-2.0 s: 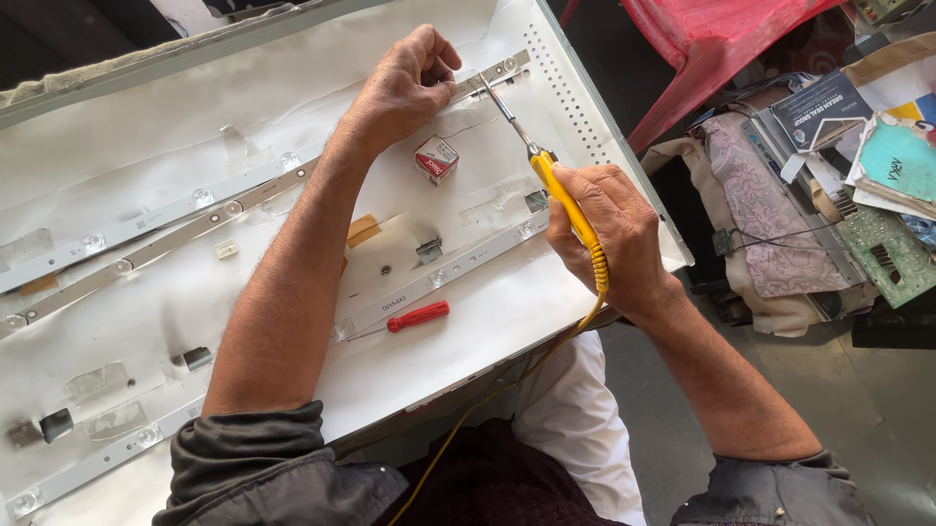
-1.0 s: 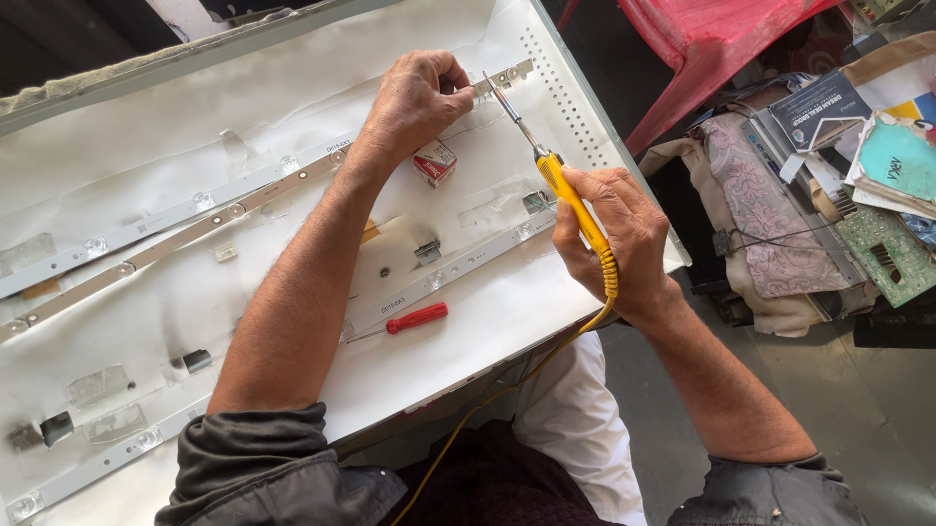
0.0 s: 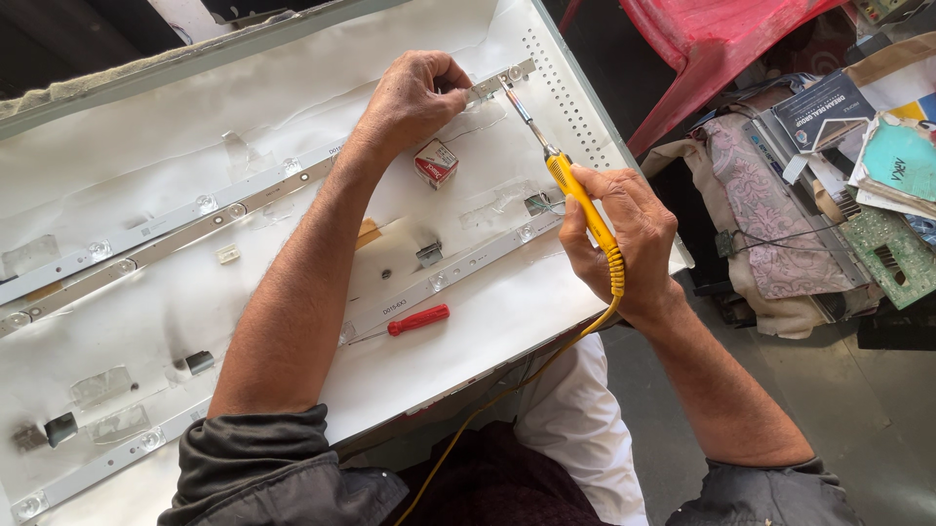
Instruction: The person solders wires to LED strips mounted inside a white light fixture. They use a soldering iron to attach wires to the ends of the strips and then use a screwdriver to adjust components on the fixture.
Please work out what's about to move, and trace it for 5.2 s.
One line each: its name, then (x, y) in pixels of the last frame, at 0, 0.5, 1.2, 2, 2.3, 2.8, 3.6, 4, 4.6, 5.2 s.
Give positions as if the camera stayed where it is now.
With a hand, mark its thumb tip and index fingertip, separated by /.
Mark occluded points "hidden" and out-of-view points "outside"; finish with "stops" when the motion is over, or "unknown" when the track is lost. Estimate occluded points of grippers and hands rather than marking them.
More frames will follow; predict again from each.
yellow soldering iron: (573, 188) (553, 193) (540, 116) (622, 153) (654, 319) (649, 498) (645, 516) (641, 514) (636, 515) (669, 515)
long LED strip: (237, 210) (234, 210) (232, 232) (76, 208) (148, 403) outside outside outside outside outside
left hand: (463, 95)/(467, 91) (458, 101)/(465, 91) (434, 106)/(434, 103) (400, 92)/(405, 85) (467, 370)/(473, 355) outside outside outside outside outside/(426, 521)
right hand: (573, 198)/(575, 169) (553, 208)/(556, 179) (518, 156)/(513, 124) (554, 208)/(582, 182) (566, 381)/(606, 341) outside/(595, 524) outside outside outside outside

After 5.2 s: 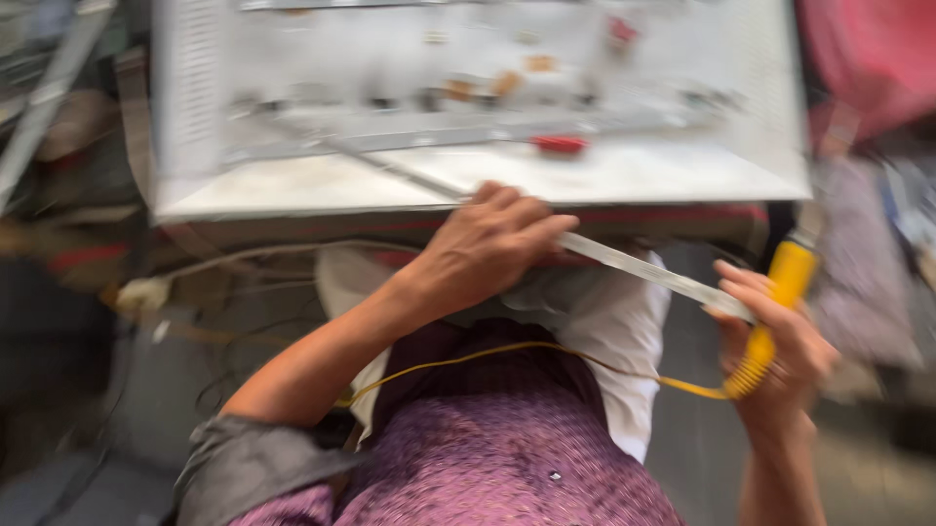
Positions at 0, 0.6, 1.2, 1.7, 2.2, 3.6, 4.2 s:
yellow soldering iron: (790, 272) (793, 332) (896, 211) (880, 68) (874, 31) outside outside
long LED strip: (366, 3) (366, 3) (366, 3) (366, 3) (366, 3) outside outside
right hand: (719, 304)/(732, 289) (763, 293)/(771, 274) (892, 273)/(907, 186) (895, 92)/(866, 59) (881, 47)/(879, 21) outside outside

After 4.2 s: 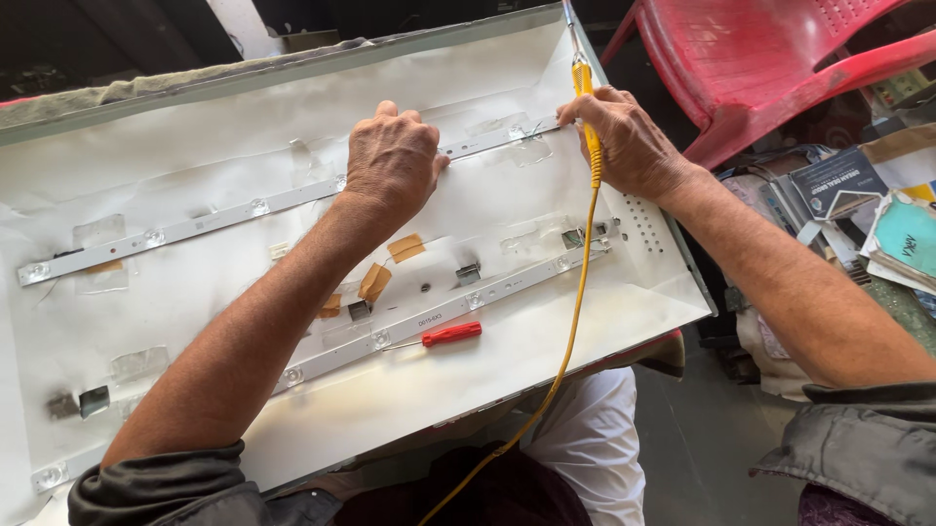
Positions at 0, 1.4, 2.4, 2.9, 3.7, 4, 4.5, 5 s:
yellow soldering iron: (585, 94) (653, 83) (629, 78) (622, 89) (689, 188) (687, 200) (675, 188) (664, 182)
small red and white box: hidden (571, 114) (557, 97) (542, 105) hidden hidden hidden hidden
left hand: (445, 161)/(418, 160) (613, 144)/(601, 98) (589, 111)/(580, 102) (570, 114)/(566, 112) (536, 125)/(535, 130) stops
right hand: (583, 126)/(566, 117) (604, 133)/(609, 111) (584, 120)/(590, 103) (586, 119)/(595, 122) (686, 194)/(685, 169) (677, 193)/(681, 176) (668, 179)/(668, 175) (654, 175)/(652, 171)

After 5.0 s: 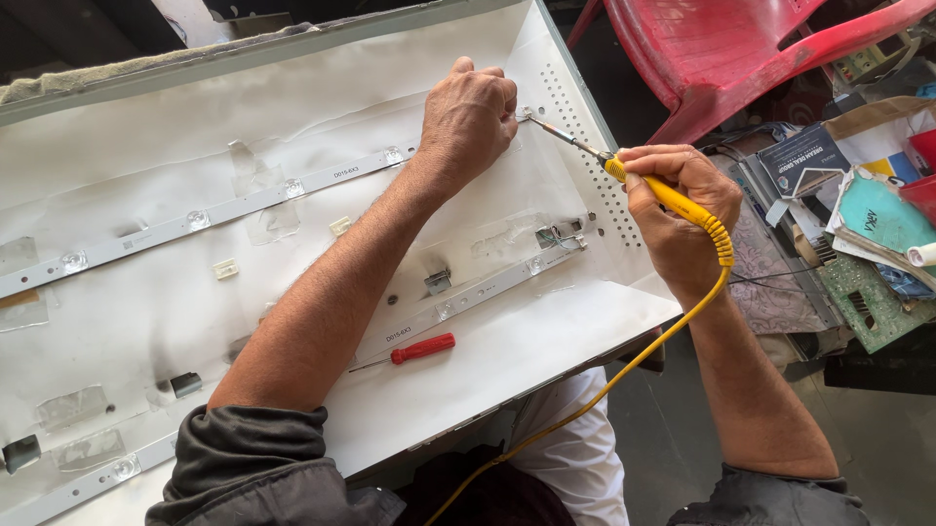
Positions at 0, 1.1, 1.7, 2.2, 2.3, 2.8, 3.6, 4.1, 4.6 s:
yellow soldering iron: (641, 180) (637, 175) (629, 182) (633, 178) (632, 177) (631, 180) (632, 72) (544, 53) (547, 45)
left hand: (507, 116)/(502, 120) (507, 115)/(501, 121) (508, 117)/(500, 121) (507, 114)/(499, 120) (508, 114)/(499, 119) (510, 113)/(500, 118) (495, 102)/(491, 103) (488, 104)/(487, 111) (494, 107)/(492, 111)
right hand: (630, 173)/(628, 168) (629, 163)/(630, 162) (620, 171)/(618, 170) (626, 169)/(623, 168) (624, 168)/(622, 167) (622, 169)/(620, 169) (610, 70)/(622, 51) (516, 48)/(538, 46) (518, 48)/(544, 56)

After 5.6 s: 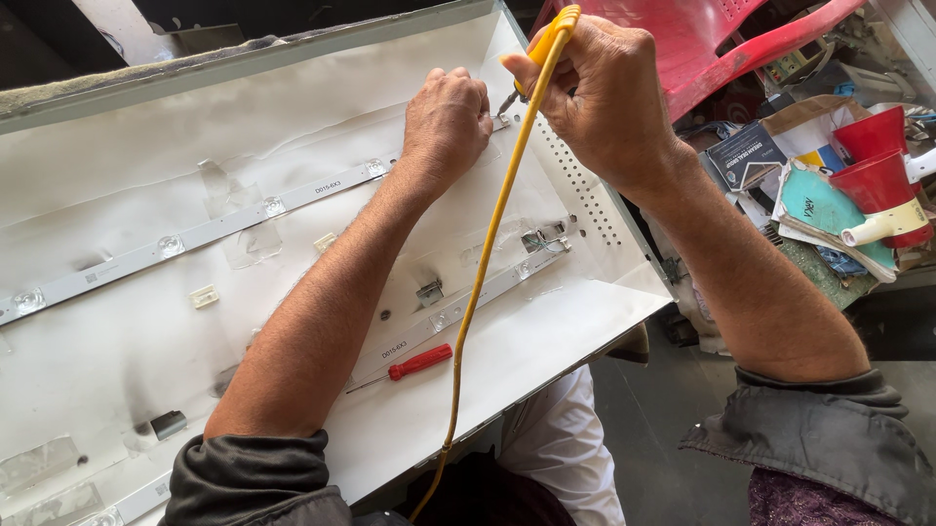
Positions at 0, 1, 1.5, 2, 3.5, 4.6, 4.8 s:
yellow soldering iron: (538, 58) (530, 53) (535, 52) (533, 53) (665, 82) (503, 81) (504, 79)
left hand: (485, 118)/(481, 119) (485, 119)/(479, 119) (487, 121)/(478, 119) (483, 122)/(476, 119) (494, 136)/(475, 118) (483, 134)/(470, 124) (480, 132)/(469, 125)
right hand: (507, 67)/(541, 73) (495, 67)/(526, 62) (500, 62)/(533, 64) (499, 62)/(532, 63) (641, 83)/(649, 53) (494, 130)/(496, 110) (495, 124)/(501, 109)

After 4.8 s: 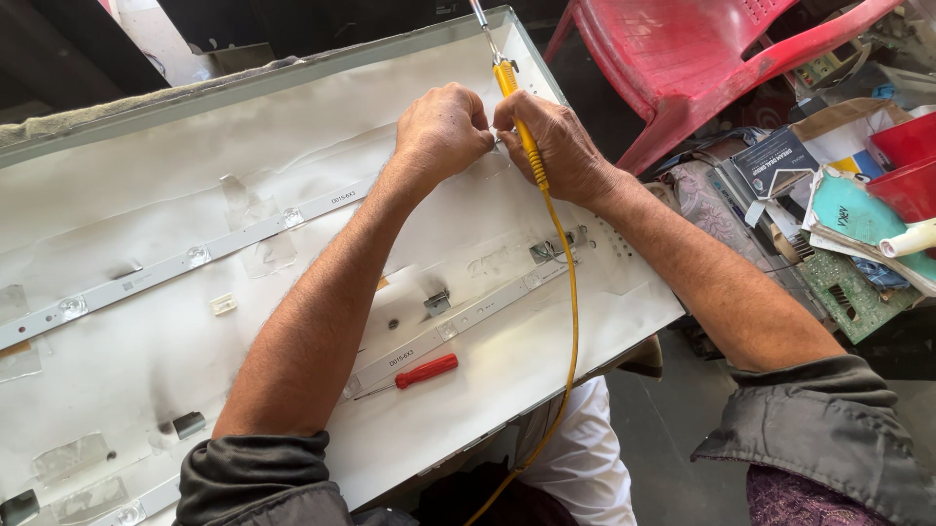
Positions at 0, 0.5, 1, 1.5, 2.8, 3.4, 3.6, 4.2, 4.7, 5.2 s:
yellow soldering iron: (510, 91) (520, 78) (529, 79) (537, 85) (533, 78) (521, 78) (521, 75) (636, 79) (661, 112) (617, 112)
left hand: (490, 143)/(479, 135) (503, 142)/(495, 135) (502, 136)/(493, 134) (499, 128)/(494, 133) (503, 126)/(504, 126) (505, 133)/(499, 133) (501, 132)/(497, 134) (502, 131)/(500, 138) stops
right hand: (502, 135)/(507, 121) (505, 123)/(510, 108) (504, 116)/(517, 99) (517, 113)/(525, 103) (527, 129)/(525, 105) (511, 126)/(518, 102) (513, 124)/(518, 100) (635, 91)/(626, 58) (663, 97)/(651, 108) (597, 95)/(609, 113)

